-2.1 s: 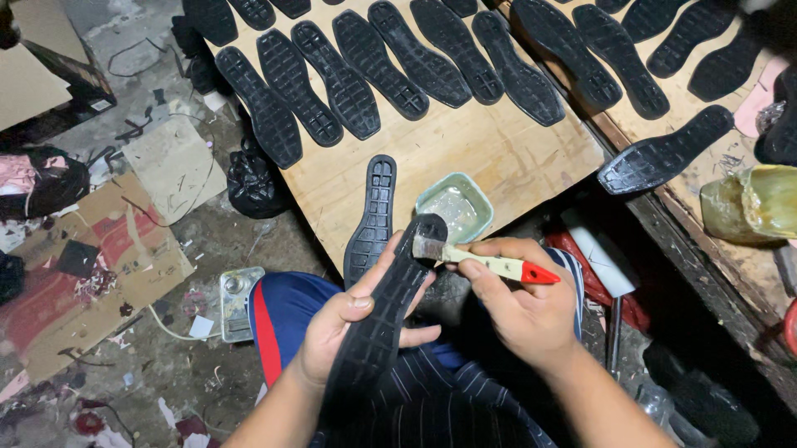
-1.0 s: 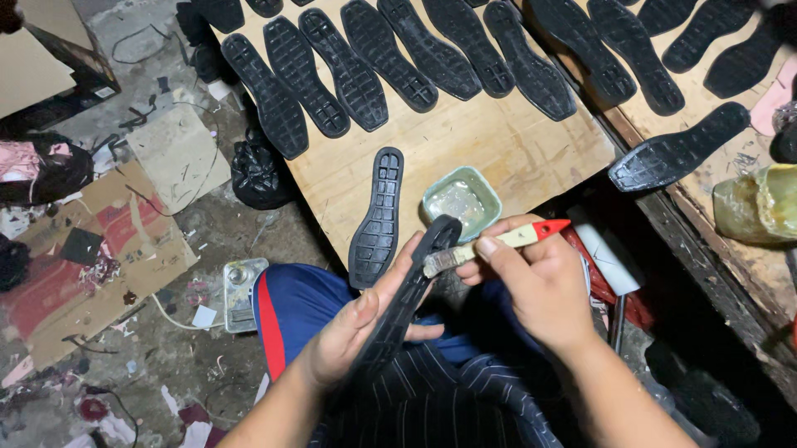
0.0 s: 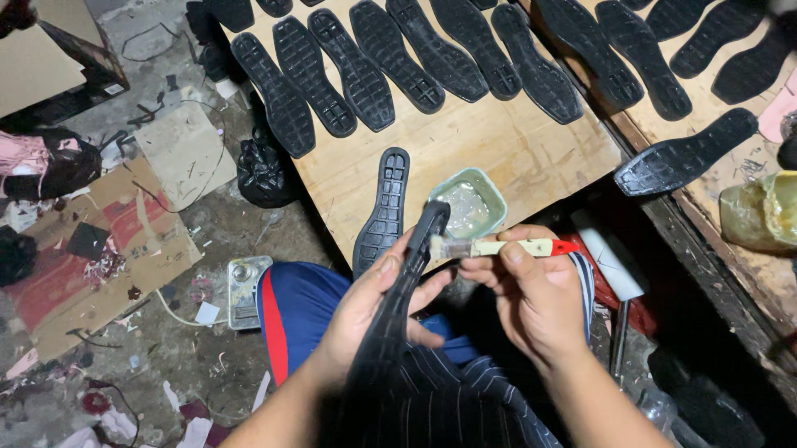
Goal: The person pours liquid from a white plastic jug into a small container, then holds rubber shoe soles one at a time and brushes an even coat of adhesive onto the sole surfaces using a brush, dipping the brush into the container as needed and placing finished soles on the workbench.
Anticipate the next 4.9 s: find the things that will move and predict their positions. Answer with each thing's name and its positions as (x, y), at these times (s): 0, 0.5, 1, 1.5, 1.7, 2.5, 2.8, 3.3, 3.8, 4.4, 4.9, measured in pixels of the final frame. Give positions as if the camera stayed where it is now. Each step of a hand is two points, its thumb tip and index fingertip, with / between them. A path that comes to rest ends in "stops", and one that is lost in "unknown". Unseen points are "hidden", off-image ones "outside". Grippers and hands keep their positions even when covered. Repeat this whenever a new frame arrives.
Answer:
black rubber shoe sole: (396, 305) (392, 296) (395, 290) (390, 288) (371, 289) (351, 271) (378, 265) (398, 273) (402, 277) (397, 273) (383, 252)
cream brush with red handle tip: (502, 248) (470, 300) (451, 314) (427, 333) (511, 215) (524, 205) (556, 244) (504, 266) (528, 248) (484, 286) (478, 336)
left hand: (390, 262)/(419, 229) (349, 243)/(420, 222) (340, 236)/(420, 210) (330, 241)/(409, 216) (315, 244)/(387, 220) (283, 248)/(373, 231) (293, 244)/(402, 235) (313, 252)/(425, 243) (317, 255)/(420, 244) (311, 247)/(418, 233) (302, 234)/(394, 206)
right hand: (513, 249)/(503, 234) (456, 311)/(461, 295) (436, 332)/(437, 318) (433, 325)/(434, 306) (490, 226)/(495, 213) (514, 211)/(516, 201) (552, 249)/(547, 235) (497, 272)/(502, 252) (502, 261)/(514, 243) (476, 303)/(474, 284) (454, 338)/(467, 319)

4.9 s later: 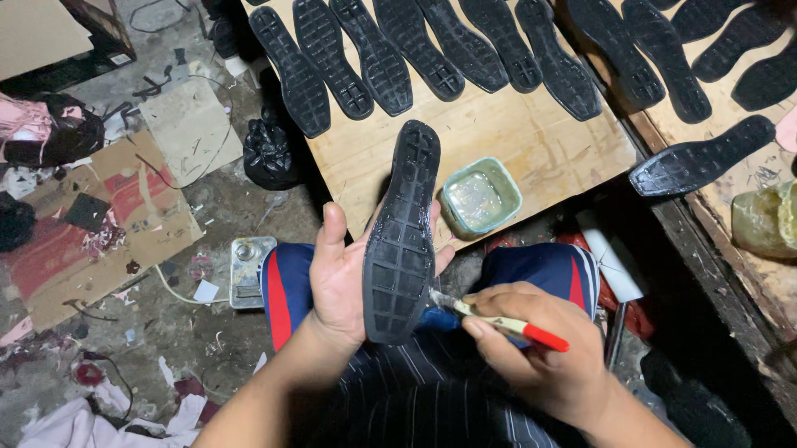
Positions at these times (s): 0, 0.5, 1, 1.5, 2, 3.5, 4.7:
black rubber shoe sole: (402, 233) (398, 224) (403, 204) (401, 205) (427, 218) (368, 230) (433, 239)
cream brush with red handle tip: (497, 320) (493, 323) (505, 331) (497, 342) (495, 341) (498, 200) (534, 251)
left hand: (323, 209)/(415, 187) (320, 192)/(410, 171) (326, 185)/(409, 157) (328, 180)/(414, 160) (349, 184)/(446, 173) (293, 212)/(384, 184) (363, 235)/(425, 182)
right hand: (472, 321)/(487, 302) (474, 334)/(478, 312) (475, 334)/(482, 314) (470, 347)/(474, 326) (473, 347)/(471, 333) (494, 207)/(497, 195) (529, 256)/(533, 233)

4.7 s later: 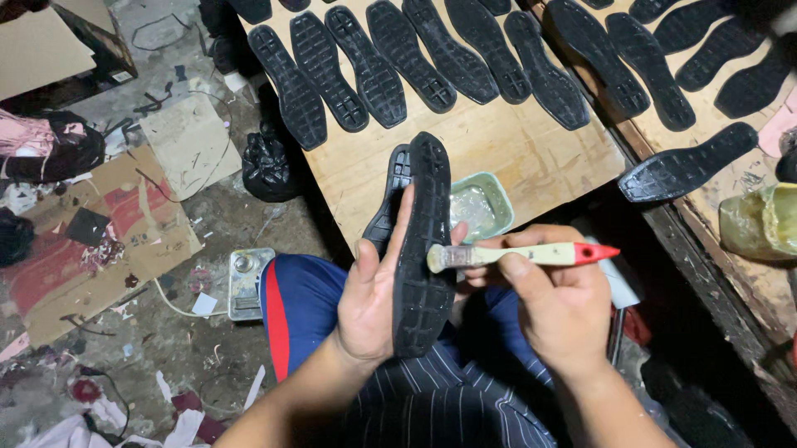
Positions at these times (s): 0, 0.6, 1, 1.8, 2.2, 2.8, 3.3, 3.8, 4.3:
black rubber shoe sole: (425, 245) (429, 253) (421, 245) (405, 227) (391, 219) (391, 231) (404, 258) (376, 284) (375, 298)
cream brush with red handle tip: (523, 255) (512, 269) (462, 331) (463, 357) (490, 323) (464, 345) (450, 318) (525, 263) (506, 238)
left hand: (355, 241)/(416, 191) (355, 234)/(431, 193) (338, 217)/(419, 183) (320, 195)/(399, 159) (303, 192)/(380, 151) (294, 190)/(400, 156) (328, 220)/(421, 195) (288, 226)/(407, 207) (313, 231)/(416, 222)
right hand: (518, 261)/(522, 238) (486, 281)/(492, 259) (442, 346)/(440, 324) (444, 363)/(440, 346) (464, 336)/(462, 320) (434, 361)/(437, 337) (432, 304)/(434, 290) (500, 268)/(499, 250) (461, 248)/(462, 233)

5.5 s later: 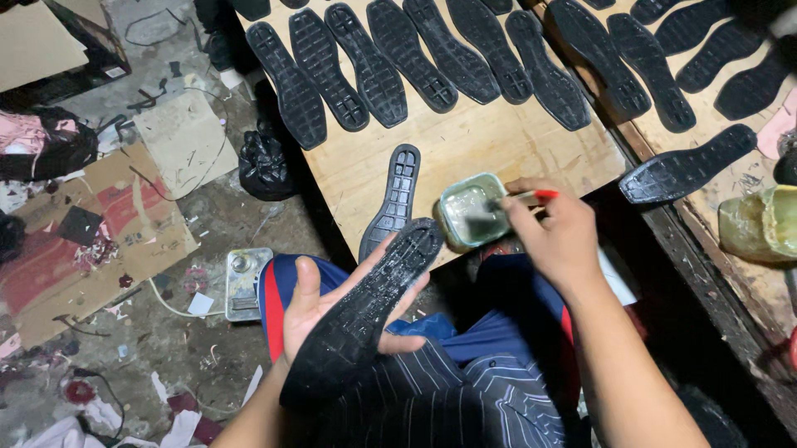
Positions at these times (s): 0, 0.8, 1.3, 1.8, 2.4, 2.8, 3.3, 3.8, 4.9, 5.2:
black rubber shoe sole: (357, 315) (356, 315) (376, 326) (373, 309) (377, 301) (382, 282) (393, 276) (392, 299) (386, 247) (391, 236)
cream brush with red handle tip: (517, 200) (515, 234) (534, 261) (514, 277) (508, 269) (470, 318) (466, 348) (556, 243) (470, 341) (466, 324)
left hand: (295, 256)/(400, 239) (327, 261)/(394, 244) (358, 277)/(417, 255) (326, 262)/(412, 245) (314, 249)/(414, 231) (309, 227)/(415, 208) (315, 221)/(424, 199) (317, 239)/(437, 224) (300, 207)/(404, 183) (303, 197)/(400, 168)
right hand: (507, 205)/(512, 193) (509, 235)/(509, 226) (511, 270)/(517, 256) (496, 290)/(499, 274) (488, 273)/(494, 258) (458, 326)/(461, 308) (448, 354)/(453, 335) (530, 252)/(536, 240) (459, 351)/(459, 333) (452, 352)/(455, 330)

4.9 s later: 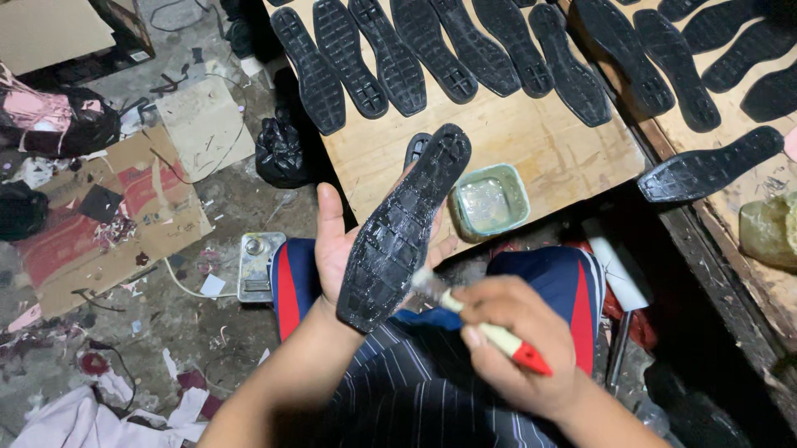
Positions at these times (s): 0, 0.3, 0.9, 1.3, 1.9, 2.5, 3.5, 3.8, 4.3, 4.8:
black rubber shoe sole: (402, 229) (408, 217) (416, 208) (421, 219) (429, 238) (432, 258) (511, 310) (572, 330) (764, 325) outside
cream brush with red handle tip: (482, 324) (479, 307) (462, 334) (464, 352) (498, 299) (460, 337) (627, 319) (682, 354) outside outside
left hand: (319, 185)/(423, 166) (323, 176)/(420, 151) (342, 165)/(429, 140) (352, 175)/(434, 151) (350, 189)/(449, 172) (354, 204)/(460, 197) (491, 235)/(570, 281) (570, 295)/(592, 330) (748, 323)/(732, 314) (754, 325)/(749, 308)
right hand: (470, 334)/(471, 315) (463, 334)/(467, 311) (441, 353)/(448, 329) (446, 362)/(450, 337) (476, 309)/(481, 288) (452, 335)/(456, 315) (679, 290)/(626, 276) (738, 336)/(695, 321) outside outside

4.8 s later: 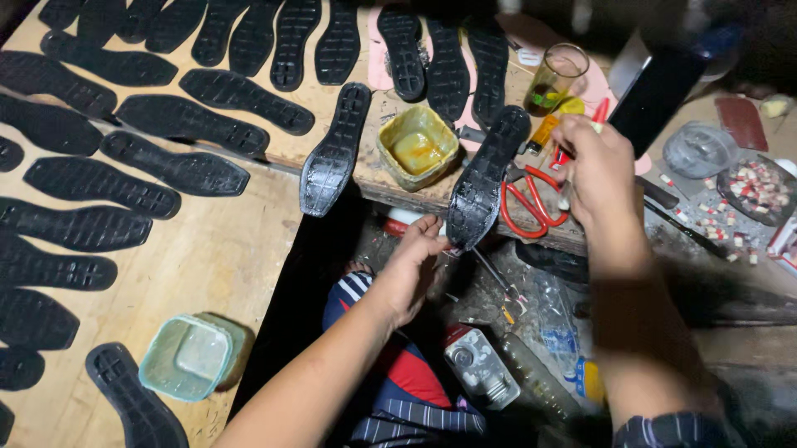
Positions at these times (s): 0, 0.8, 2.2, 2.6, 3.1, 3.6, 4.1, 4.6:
cream brush with red handle tip: (583, 156) (263, 329) (220, 326) (234, 339) (253, 330) (210, 357) outside outside
small pale green square container: (189, 357) (179, 356) (144, 374) stops
black rubber shoe sole: (137, 404) (137, 404) (137, 404) (148, 410) outside outside outside outside
left hand: (440, 242)/(443, 219) (220, 391)/(99, 385) (162, 432)/(74, 425) (153, 432)/(113, 414) outside outside outside outside
right hand: (573, 122)/(562, 121) (271, 338)/(261, 322) (221, 327)/(226, 308) (230, 321)/(240, 321) (258, 308)/(258, 318) (226, 333)/(214, 344) outside outside

